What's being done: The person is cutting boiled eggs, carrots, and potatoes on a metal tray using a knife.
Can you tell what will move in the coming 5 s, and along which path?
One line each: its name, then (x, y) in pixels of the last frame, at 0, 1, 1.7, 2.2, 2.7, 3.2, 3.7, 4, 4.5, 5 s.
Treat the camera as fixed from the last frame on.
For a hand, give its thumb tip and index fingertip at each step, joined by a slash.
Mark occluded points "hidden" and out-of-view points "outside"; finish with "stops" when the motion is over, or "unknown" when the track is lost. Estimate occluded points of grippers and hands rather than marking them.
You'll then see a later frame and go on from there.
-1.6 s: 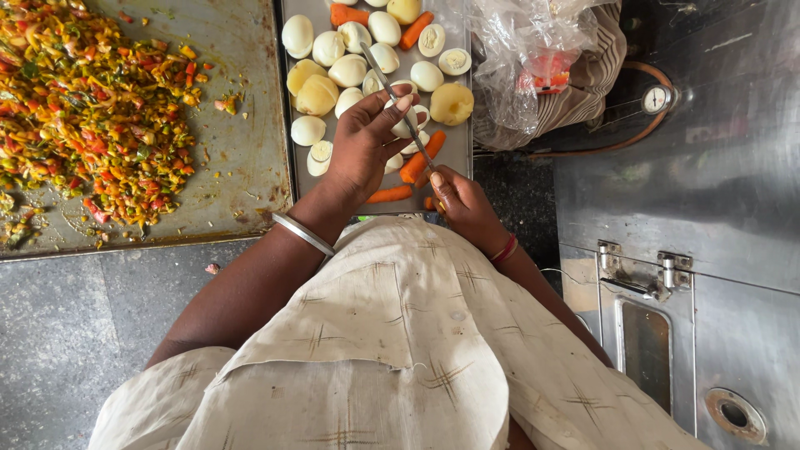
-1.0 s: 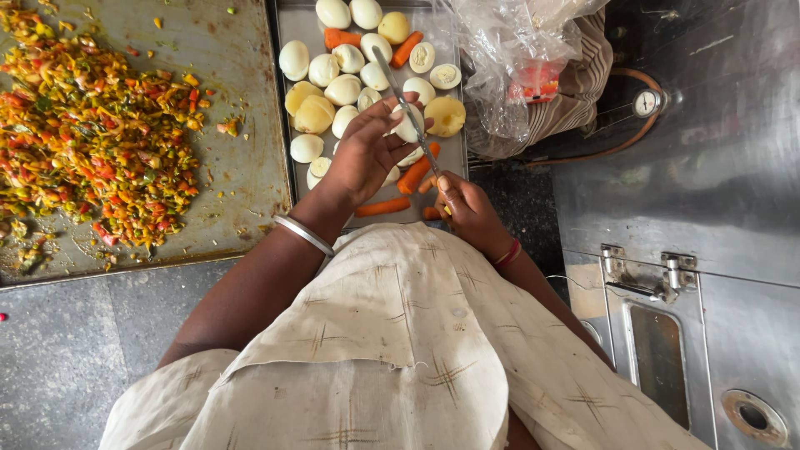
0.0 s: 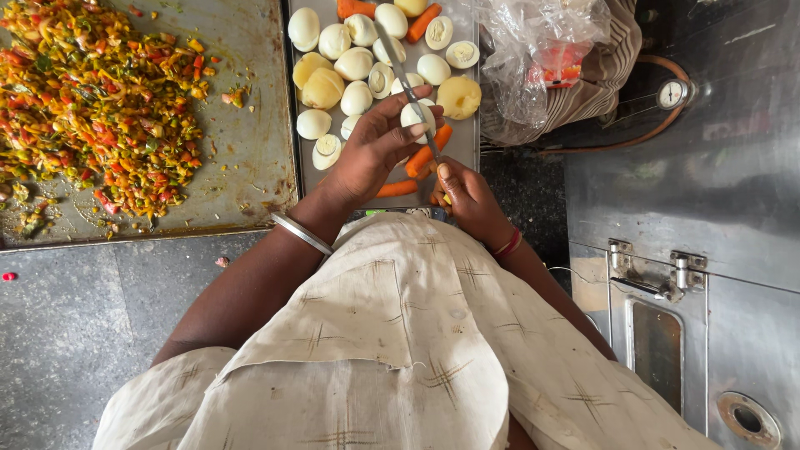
long knife with yellow handle: (415, 106) (409, 112) (413, 116) (455, 95) (455, 77) (452, 73) (439, 73) (446, 89) (428, 101) (421, 109)
peeled boiled egg: (418, 121) (428, 133) (401, 135) (390, 123) (386, 145) (386, 145) (386, 145) (386, 145) hidden hidden
peeled boiled egg: outside outside outside outside outside outside outside outside (419, 128) (417, 150)
left hand: (416, 129)/(428, 92) (428, 125)/(433, 108) (398, 102)/(418, 111) (373, 81)/(397, 106) (304, 13)/outside outside outside outside (417, 139)/(426, 109) (425, 162)/(428, 116)
right hand: (441, 166)/(419, 167) (438, 166)/(421, 165) (441, 170)/(431, 193) (467, 157)/(444, 183) (466, 146)/(444, 167) (464, 141)/(441, 165) (453, 142)/(435, 163) (461, 152)/(440, 173) (454, 162)/(431, 177) (452, 173)/(431, 189)

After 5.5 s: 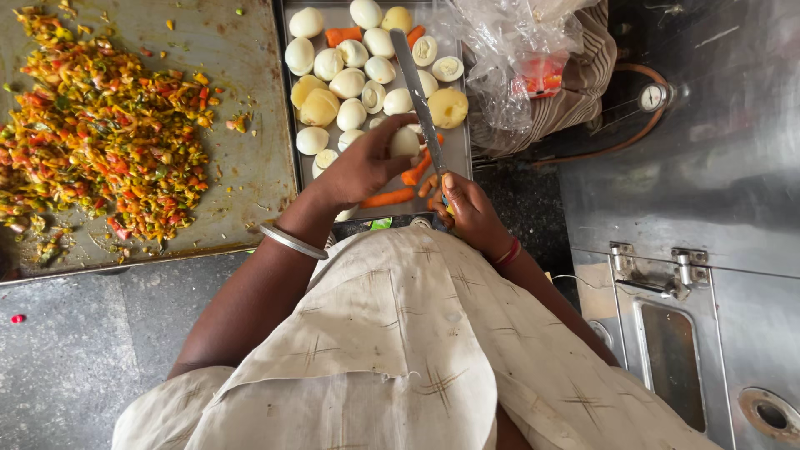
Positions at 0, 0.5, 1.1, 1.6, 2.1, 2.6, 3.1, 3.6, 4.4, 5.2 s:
long knife with yellow handle: (420, 112) (428, 113) (430, 108) (425, 109) (428, 106) (427, 107) (424, 113) (412, 123) (394, 133) (416, 121)
peeled boiled egg: (402, 144) (395, 145) (398, 142) (416, 141) (420, 141) (420, 138) (419, 139) (404, 125) (375, 114) (417, 140)
left hand: (413, 165)/(420, 126) (421, 169)/(403, 140) (427, 157)/(412, 146) (412, 147)/(424, 120) (423, 160)/(429, 122) (425, 155)/(431, 117) (425, 158)/(437, 120) (412, 145)/(416, 108) (385, 129)/(388, 94) (422, 154)/(427, 124)
right hand: (448, 176)/(424, 196) (452, 176)/(426, 196) (452, 170)/(425, 192) (449, 171)/(423, 195) (453, 169)/(424, 192) (451, 169)/(424, 194) (448, 176)/(426, 194) (441, 180)/(422, 199) (429, 182)/(415, 201) (444, 171)/(422, 192)

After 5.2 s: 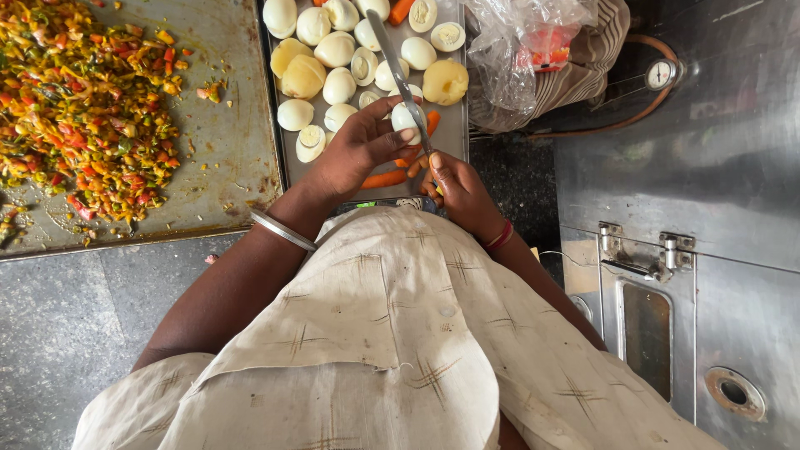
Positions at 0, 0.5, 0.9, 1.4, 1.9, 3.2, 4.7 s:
long knife with yellow handle: (406, 100) (418, 88) (410, 86) (397, 99) (394, 98) (445, 94) (435, 92)
peeled boiled egg: (408, 121) (416, 120) (411, 115) (403, 116) (405, 121) (367, 121) (368, 163)
left hand: (413, 136)/(418, 104) (406, 118)/(422, 97) (400, 114)/(419, 88) (409, 121)/(415, 94) (412, 123)/(422, 103) (355, 79)/(384, 94) (355, 173)/(374, 137)
right hand: (435, 154)/(412, 176) (443, 150)/(422, 173) (437, 149)/(415, 169) (423, 157)/(406, 161) (421, 159)/(403, 153) (450, 151)/(424, 174) (443, 152)/(420, 175)

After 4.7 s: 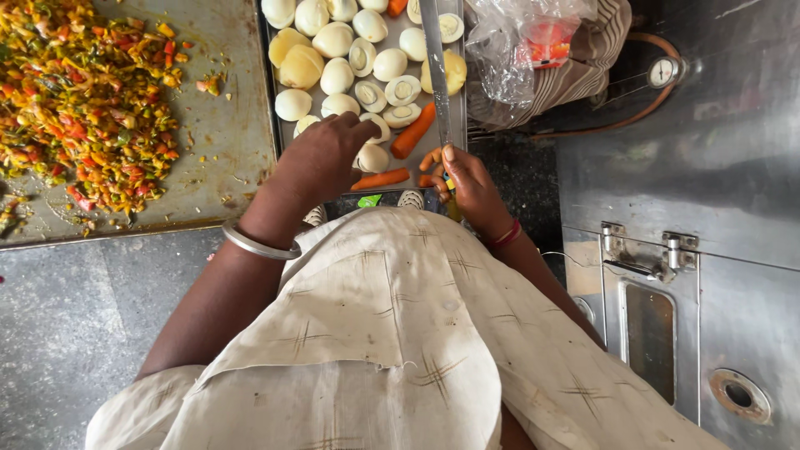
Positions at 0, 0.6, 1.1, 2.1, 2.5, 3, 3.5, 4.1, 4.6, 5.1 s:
long knife with yellow handle: (439, 85) (441, 68) (453, 57) (422, 73) (421, 76) (418, 82) (418, 81) (403, 90) (391, 99) (399, 90)
peeled boiled egg: (371, 157) (355, 161) stops
peeled boiled egg: hidden outside outside (401, 106) (412, 117) (411, 118) (414, 121) (391, 97) (360, 68) (399, 116)
left hand: (358, 168)/(377, 131) (342, 44)/(339, 18) outside (415, 127)/(410, 72) (408, 143)/(417, 94) (410, 141)/(419, 95) (410, 148)/(418, 100) (391, 123)/(392, 75) (366, 95)/(361, 41) (401, 140)/(404, 94)
right hand: (446, 146)/(423, 170) (448, 131)/(424, 152) (459, 118)/(433, 142) (443, 140)/(413, 164) (445, 142)/(412, 164) (444, 146)/(413, 168) (443, 143)/(412, 165) (432, 150)/(408, 172) (423, 156)/(405, 176) (427, 149)/(405, 168)

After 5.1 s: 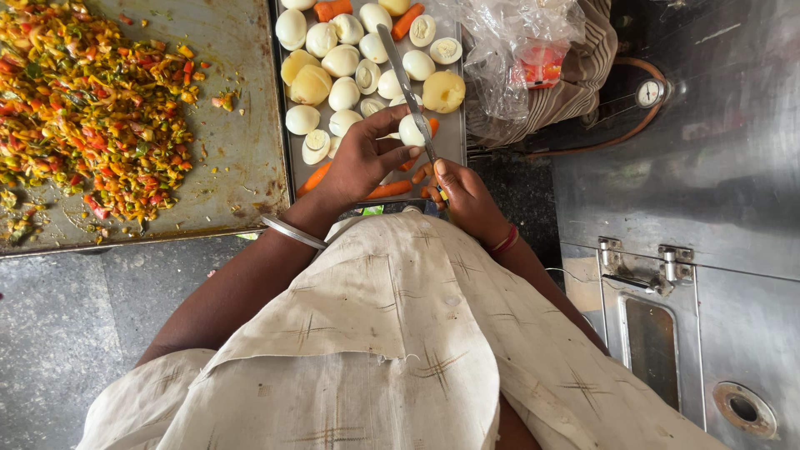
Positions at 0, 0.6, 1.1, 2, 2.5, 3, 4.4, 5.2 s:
long knife with yellow handle: (412, 106) (405, 113) (412, 106) (406, 109) (406, 105) (402, 107) (446, 84) (452, 83)
peeled boiled egg: (414, 130) (382, 81) (421, 126) (419, 129) (418, 127) (400, 132) outside outside
peeled boiled egg: (375, 19) (375, 19) (375, 19) (375, 19) (375, 19) (375, 19) (375, 19) outside
left hand: (414, 153)/(417, 110) (388, 108)/(384, 60) (417, 151)/(424, 106) (423, 136)/(424, 111) (424, 127)/(426, 106) (390, 101)/(413, 105) outside (348, 19)/outside
right hand: (439, 163)/(417, 181) (434, 169)/(415, 188) (438, 162)/(416, 179) (432, 165)/(417, 174) (431, 155)/(420, 171) (429, 164)/(412, 171) (453, 139)/(425, 158) (462, 133)/(435, 152)

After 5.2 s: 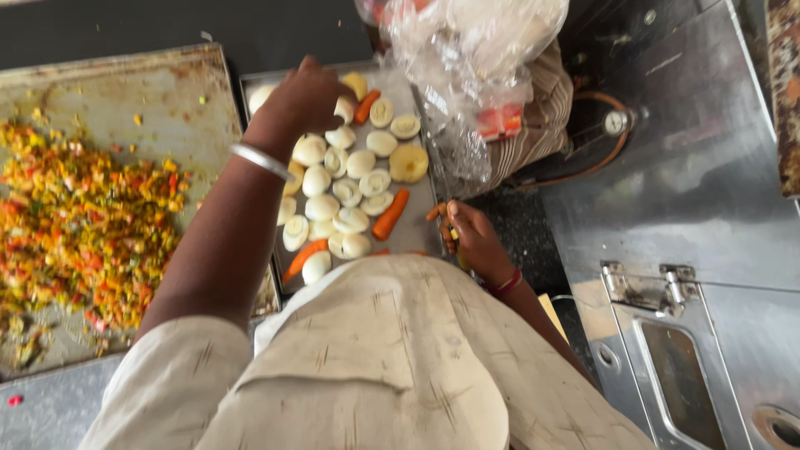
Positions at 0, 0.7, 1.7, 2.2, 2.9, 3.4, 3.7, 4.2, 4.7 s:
long knife with yellow handle: (434, 162) (438, 157) (383, 188) (401, 164) (370, 171) (365, 174) (365, 174) (363, 178) (364, 184)
peeled boiled egg: (342, 110) (374, 129) (348, 162) (398, 185) (374, 188) (373, 192) stops
left hand: (334, 125)/(354, 104) (365, 133)/(374, 112) (342, 162)/(341, 139) (402, 190)/(404, 170) (376, 172)/(378, 162) (368, 173)/(374, 164) (371, 174)/(377, 166) (366, 177)/(379, 166) (360, 179)/(367, 171)
right hand: (451, 203)/(430, 222) (458, 199)/(435, 223) (421, 230)/(409, 251) (431, 210)/(411, 232) (414, 226)/(400, 237) (413, 226)/(405, 240) (416, 229)/(406, 240) (413, 231)/(407, 247) (411, 230)/(406, 238)

